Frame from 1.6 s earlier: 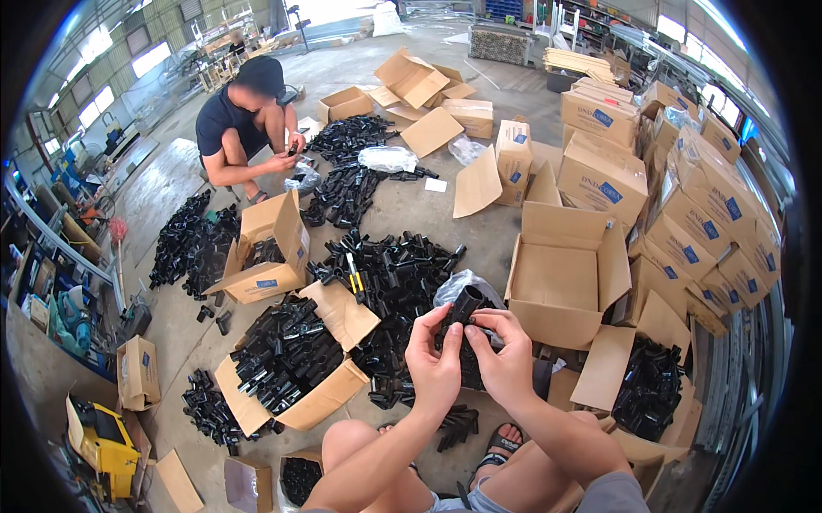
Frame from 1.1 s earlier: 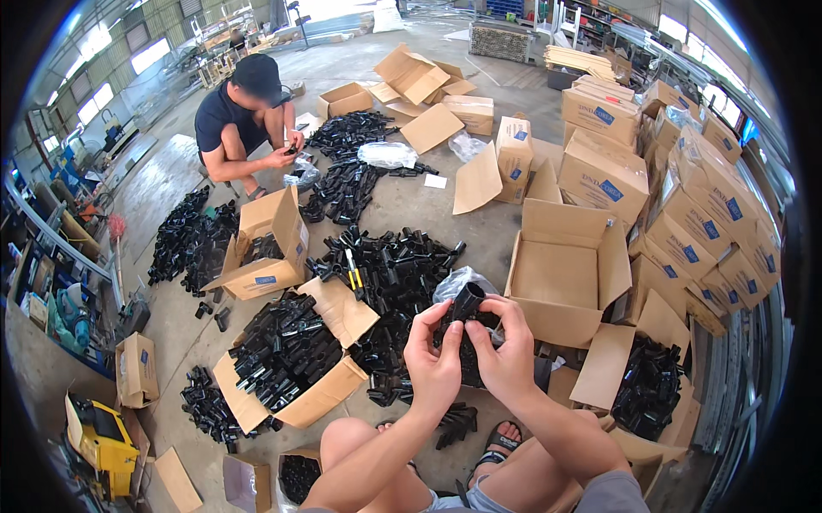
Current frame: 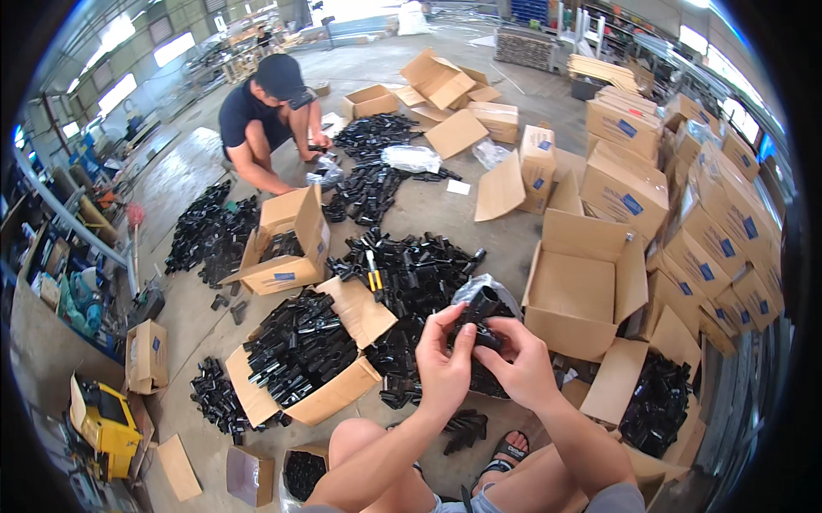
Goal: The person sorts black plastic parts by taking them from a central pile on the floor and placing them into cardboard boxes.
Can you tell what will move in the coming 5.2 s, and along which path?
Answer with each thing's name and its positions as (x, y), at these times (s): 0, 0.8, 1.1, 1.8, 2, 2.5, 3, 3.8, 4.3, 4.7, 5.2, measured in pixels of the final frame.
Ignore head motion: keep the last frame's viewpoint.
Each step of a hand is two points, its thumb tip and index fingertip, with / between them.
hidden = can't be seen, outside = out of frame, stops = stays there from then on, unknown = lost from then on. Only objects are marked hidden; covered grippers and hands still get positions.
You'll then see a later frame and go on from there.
black pipe joint fitting: (478, 321) (497, 341) (497, 354) (431, 291) (437, 291) (433, 292) (432, 287) (446, 307) (462, 314) stops
small black bolt: hidden hidden hidden hidden hidden hidden (455, 298) (467, 320) hidden hidden hidden
left hand: (475, 326)/(468, 306) (489, 340)/(487, 323) (491, 350)/(491, 326) (406, 287)/(416, 288) (414, 286)/(421, 288) (410, 285)/(418, 287) (403, 282)/(415, 281) (416, 304)/(429, 297) (439, 315)/(436, 292) (449, 318)/(443, 292) (448, 316)/(446, 294)
right hand: (484, 346)/(492, 323) (508, 364)/(509, 340) (512, 371)/(510, 348) (503, 314)/(506, 308) (502, 317)/(504, 312) (506, 313)/(506, 312) (464, 306)/(463, 297) (475, 319)/(474, 312) (488, 328)/(489, 315) (497, 326)/(493, 315) (497, 328)/(492, 318)

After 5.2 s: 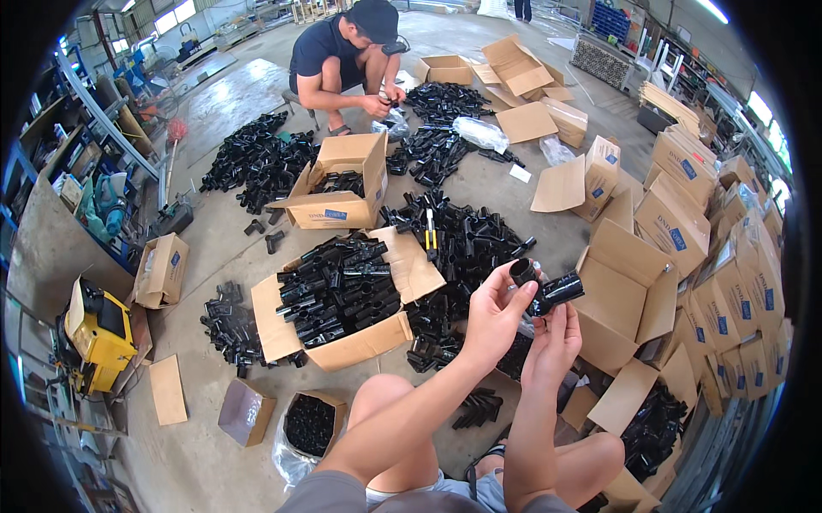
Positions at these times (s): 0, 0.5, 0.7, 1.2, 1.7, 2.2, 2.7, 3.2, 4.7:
black pipe joint fitting: (543, 289) (549, 295) (547, 304) (539, 299) (524, 295) (523, 283) (519, 276) (522, 281) (562, 289)
left hand: (532, 284)/(531, 263) (548, 309)/(545, 279) (547, 324)/(542, 297) (532, 292)/(537, 301) (520, 283)/(523, 285) (516, 276)/(514, 278) (515, 270)/(510, 268) (519, 274)/(513, 265) (559, 303)/(554, 281)
right hand: (563, 307)/(559, 298) (563, 307)/(553, 301) (557, 307)/(546, 304) (538, 303)/(534, 302) (542, 299)/(535, 306) (512, 368)/(516, 366) (524, 346)/(524, 343) (589, 260)/(586, 250) (573, 304)/(576, 300)

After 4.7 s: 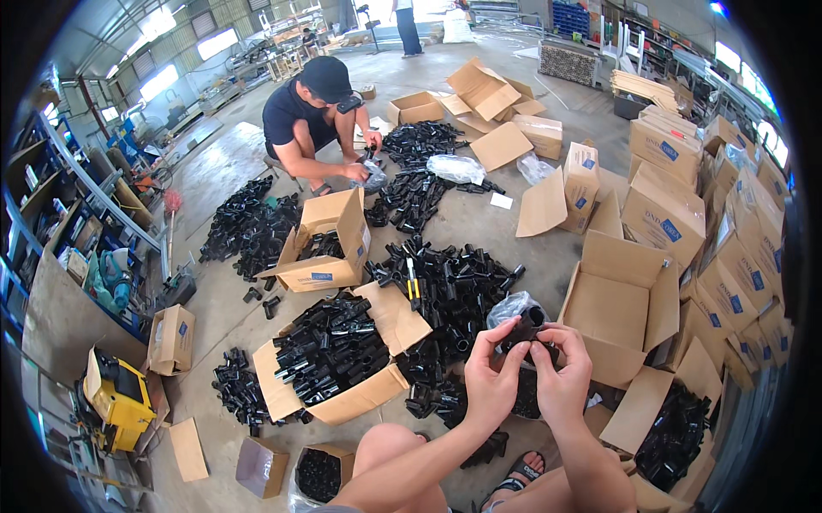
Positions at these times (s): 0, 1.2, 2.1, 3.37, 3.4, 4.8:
black pipe joint fitting: (524, 331) (522, 334) (528, 337) (554, 352) (553, 352) (543, 354)
left hand: (523, 345)/(514, 324) (524, 343)/(513, 320) (530, 346)/(520, 323) (539, 361)/(539, 338) (538, 359)/(539, 337) (543, 357)/(537, 345)
right hand: (537, 345)/(542, 339) (540, 345)/(543, 337) (543, 349)/(549, 340) (553, 360)/(546, 352) (553, 360)/(546, 352) (548, 362)/(549, 362)

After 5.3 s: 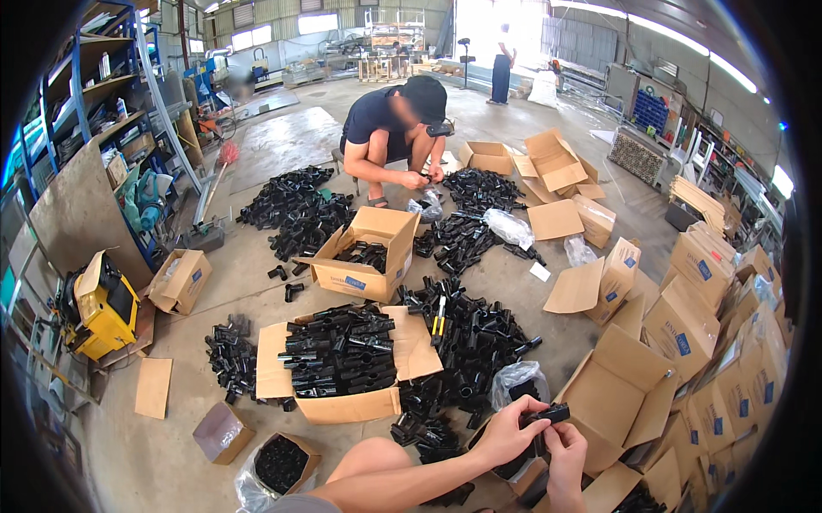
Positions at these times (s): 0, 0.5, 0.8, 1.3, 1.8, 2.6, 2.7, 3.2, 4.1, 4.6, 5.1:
black pipe joint fitting: (547, 418) (543, 417) (544, 417) (543, 415) (545, 417) (548, 422) (552, 422) (562, 430) (559, 432) stops
left hand: (546, 421)/(544, 407) (544, 419)/(541, 408) (543, 417)/(541, 408) (542, 416)/(540, 406) (544, 421)/(542, 409) (547, 424)/(548, 410) (549, 424)/(550, 408) (549, 450)/(571, 410) (541, 453)/(572, 413) stops
right hand: (549, 428)/(547, 427) (547, 427)/(542, 428) (548, 426)/(542, 425) (547, 425)/(541, 426) (547, 433)/(553, 412) (540, 435)/(550, 417) (543, 435)/(551, 417) (564, 428)/(563, 415) (558, 433)/(557, 421) stops

